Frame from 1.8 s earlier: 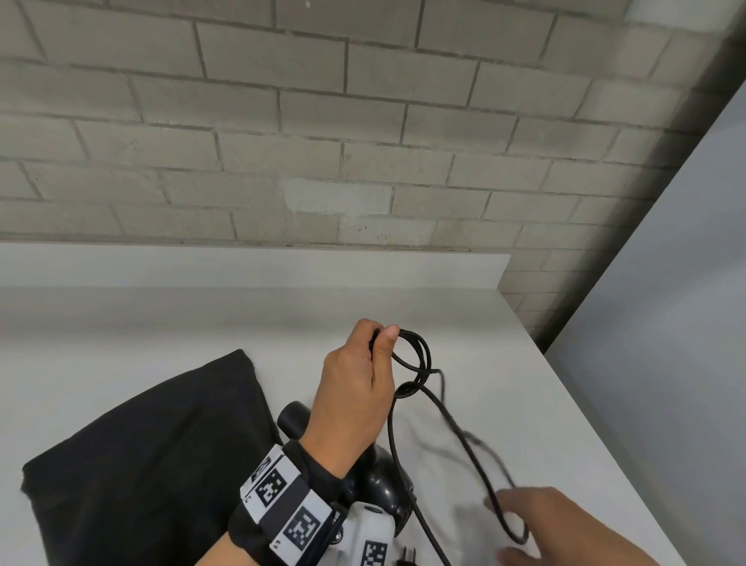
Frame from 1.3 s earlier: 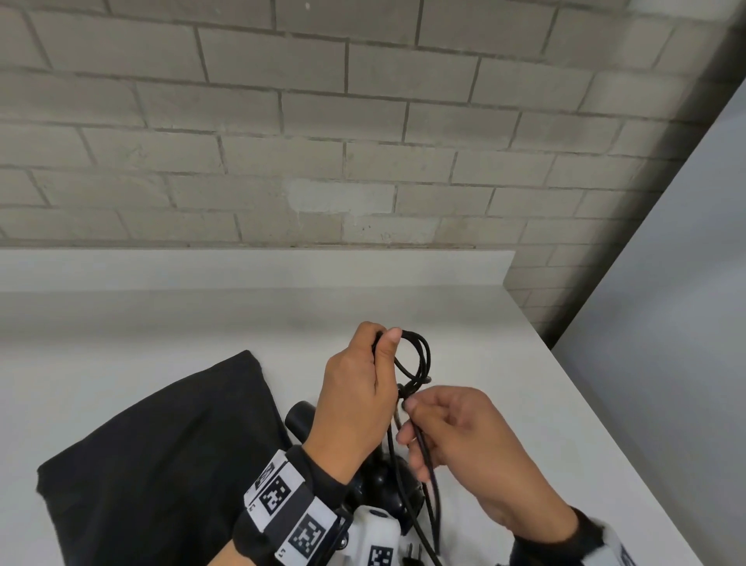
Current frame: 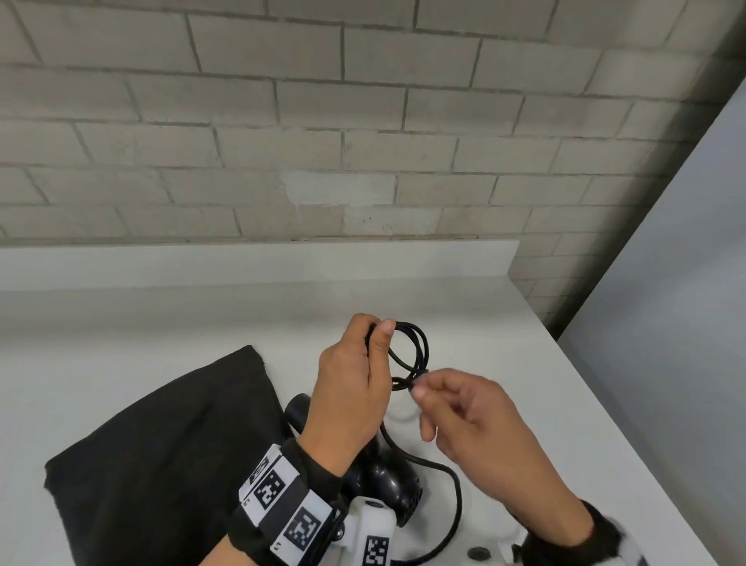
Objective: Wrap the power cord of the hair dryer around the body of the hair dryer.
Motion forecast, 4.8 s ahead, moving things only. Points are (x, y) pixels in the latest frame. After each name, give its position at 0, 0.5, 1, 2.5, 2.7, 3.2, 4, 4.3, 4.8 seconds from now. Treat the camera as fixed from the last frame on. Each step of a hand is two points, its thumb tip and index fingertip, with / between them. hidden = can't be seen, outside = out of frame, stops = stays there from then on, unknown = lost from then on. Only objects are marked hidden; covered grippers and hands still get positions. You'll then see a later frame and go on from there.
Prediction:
black hair dryer: (380, 474) (380, 475) (374, 474) (370, 479) (369, 477) (369, 479) (366, 478) (370, 478) (371, 481)
black power cord with plug: (408, 371) (414, 383) (416, 387) (408, 378) stops
left hand: (386, 323)/(391, 335) (384, 324)/(390, 337) (389, 322)/(391, 346) (384, 326)/(392, 345) (387, 327)/(393, 342) (382, 328)/(390, 342) (381, 331)/(387, 348) (384, 330)/(392, 349) (379, 333)/(386, 352)

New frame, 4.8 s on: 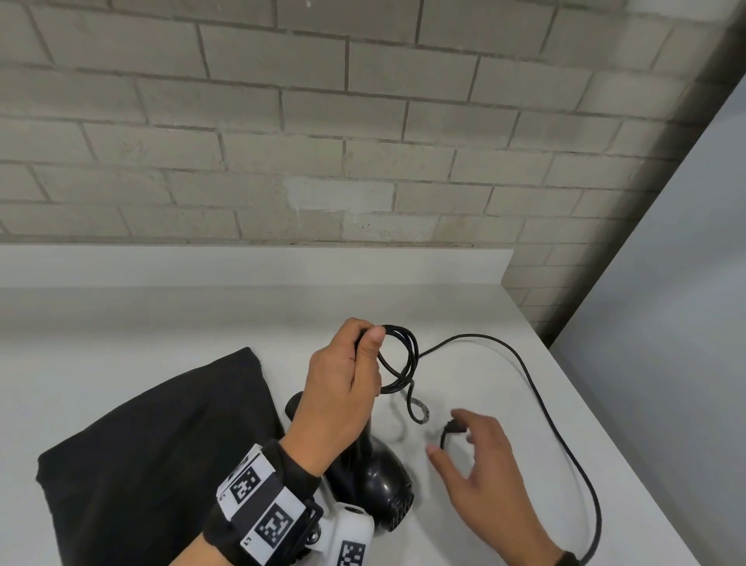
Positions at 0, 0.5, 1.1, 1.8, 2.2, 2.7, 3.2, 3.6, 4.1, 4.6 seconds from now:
black power cord with plug: (403, 376) (401, 374) (404, 368) (395, 364) (398, 367) (392, 364) (392, 359) (402, 367) (405, 365) (409, 366)
left hand: (379, 332)/(385, 351) (378, 329)/(385, 349) (406, 351)/(383, 360) (381, 334)/(373, 364) (380, 333)/(386, 348) (377, 321)/(381, 357) (379, 324)/(381, 325) (384, 324)/(385, 340) (389, 324)/(389, 344) (381, 322)/(383, 348)
right hand: (431, 449)/(445, 417) (421, 407)/(419, 407) (397, 302)/(390, 312) (383, 356)/(379, 351) (388, 381)/(391, 377) (397, 363)/(404, 357) (396, 358)/(388, 379) (440, 363)/(426, 341) (404, 397)/(400, 392) (472, 337)/(466, 343)

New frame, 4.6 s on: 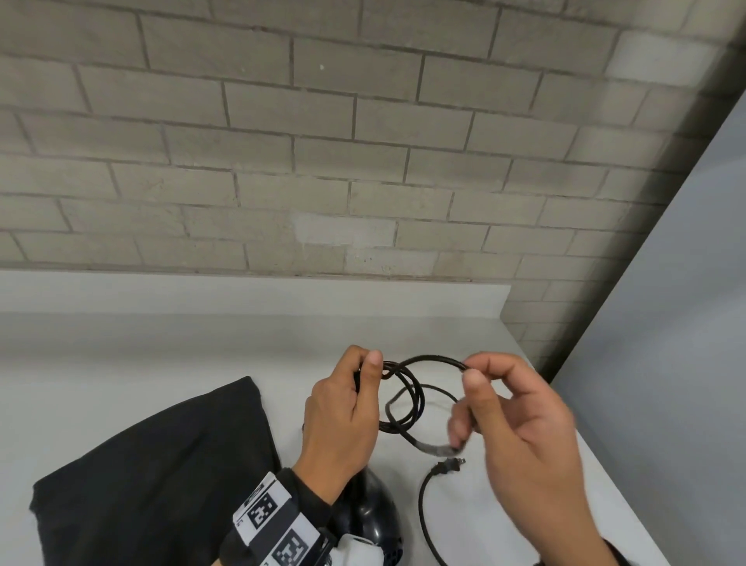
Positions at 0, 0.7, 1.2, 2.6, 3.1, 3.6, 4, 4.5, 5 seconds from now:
black power cord with plug: (406, 399) (405, 404) (398, 405) (396, 412) (394, 403) (402, 403) (389, 403) stops
right hand: (463, 372)/(458, 378) (469, 430)/(470, 427) (392, 486)/(387, 499) outside (391, 418)/(386, 445) (376, 437)/(368, 462) outside (398, 444)/(409, 419) (470, 442)/(468, 476)

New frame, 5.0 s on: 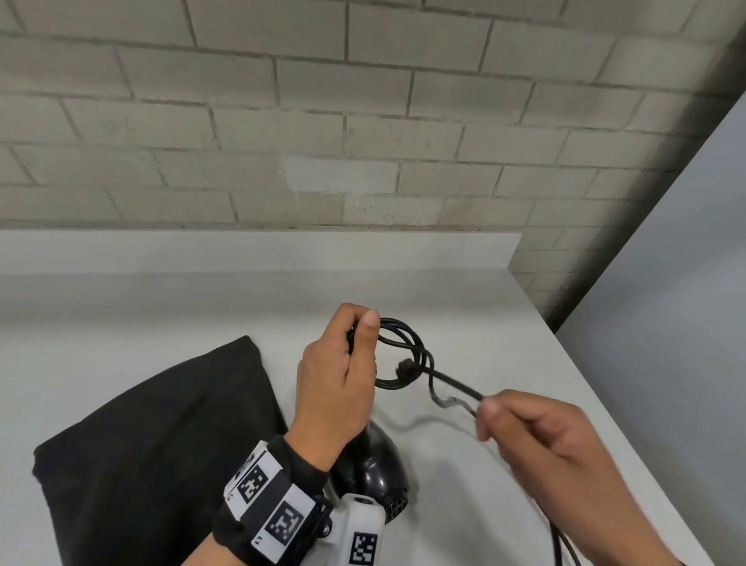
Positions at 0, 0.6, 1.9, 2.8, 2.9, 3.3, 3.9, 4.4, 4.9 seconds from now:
black power cord with plug: (403, 368) (396, 366) (395, 354) (404, 348) (407, 349) (402, 353) (401, 348) (396, 344) (402, 357)
left hand: (376, 315)/(382, 338) (370, 318)/(378, 335) (377, 317)/(380, 334) (393, 327)/(377, 326) (404, 332)/(377, 328) (397, 336)/(375, 339) (381, 324)/(385, 326) (376, 319)/(379, 334) (385, 325)/(388, 311)
right hand: (492, 412)/(485, 444) (527, 300)/(511, 325) (418, 365)/(414, 345) (434, 317)/(435, 319) (424, 305)/(425, 308) (384, 298)/(386, 305) (390, 362)/(383, 341) (398, 349)/(400, 335) (418, 328)/(430, 364)

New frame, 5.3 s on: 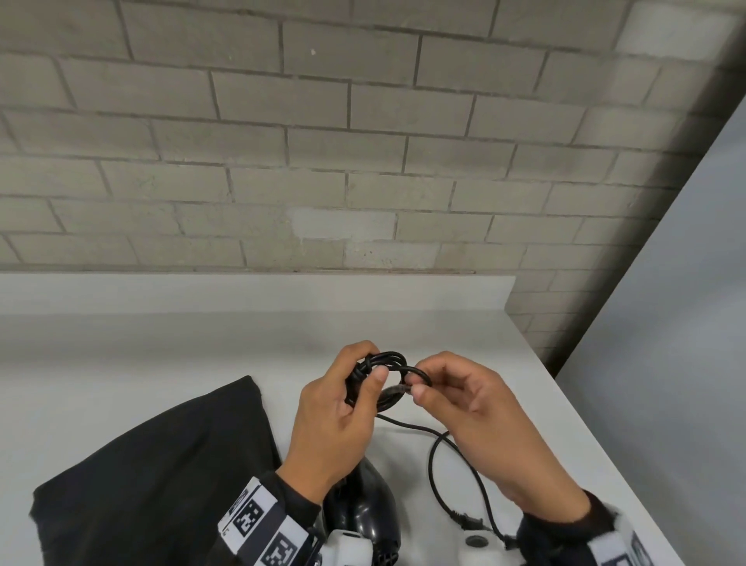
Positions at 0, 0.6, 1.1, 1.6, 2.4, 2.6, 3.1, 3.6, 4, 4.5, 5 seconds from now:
black power cord with plug: (392, 384) (402, 397) (404, 393) (401, 403) (406, 405) (403, 407) (396, 409) (396, 402) (399, 395) (392, 403) (386, 397)
right hand: (413, 390)/(411, 392) (451, 338)/(419, 359) (407, 424)/(419, 384) (538, 440)/(499, 385) (511, 457)/(527, 424) (434, 448)/(442, 428) (445, 504)/(445, 502) (548, 555)/(512, 515) (390, 415)/(387, 435) (441, 553)/(446, 565) (446, 516)/(445, 487)

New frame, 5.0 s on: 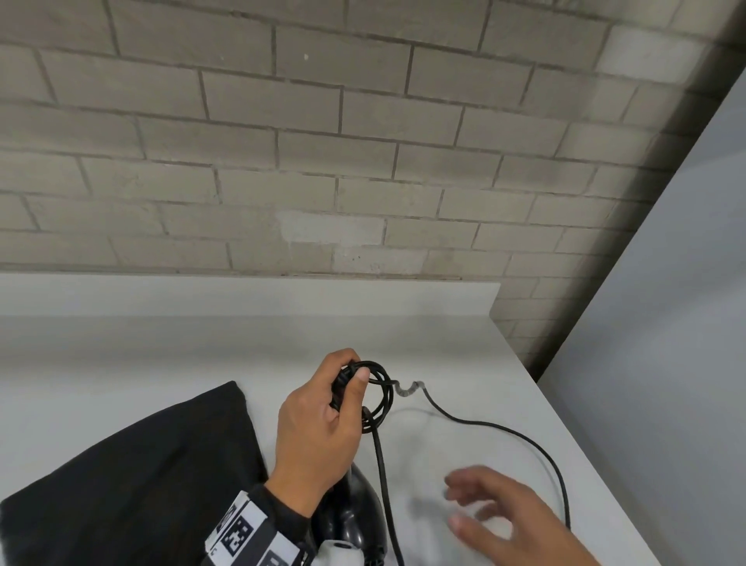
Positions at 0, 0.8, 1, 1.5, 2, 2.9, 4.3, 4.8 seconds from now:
black power cord with plug: (377, 403) (367, 403) (368, 401) (374, 399) (378, 404) (376, 391) (364, 386) (376, 400)
left hand: (365, 379)/(365, 362) (354, 382)/(357, 369) (357, 381)/(358, 369) (365, 376)/(365, 372) (388, 391)/(371, 376) (369, 365)/(367, 374) (359, 368)/(354, 333) (366, 371)/(355, 365)
right hand: (436, 522)/(434, 492) (457, 474)/(448, 482) (414, 430)/(425, 385) (391, 421)/(384, 378) (393, 337)/(389, 343) (365, 412)/(375, 394) (363, 392)/(365, 414) (386, 353)/(389, 386)

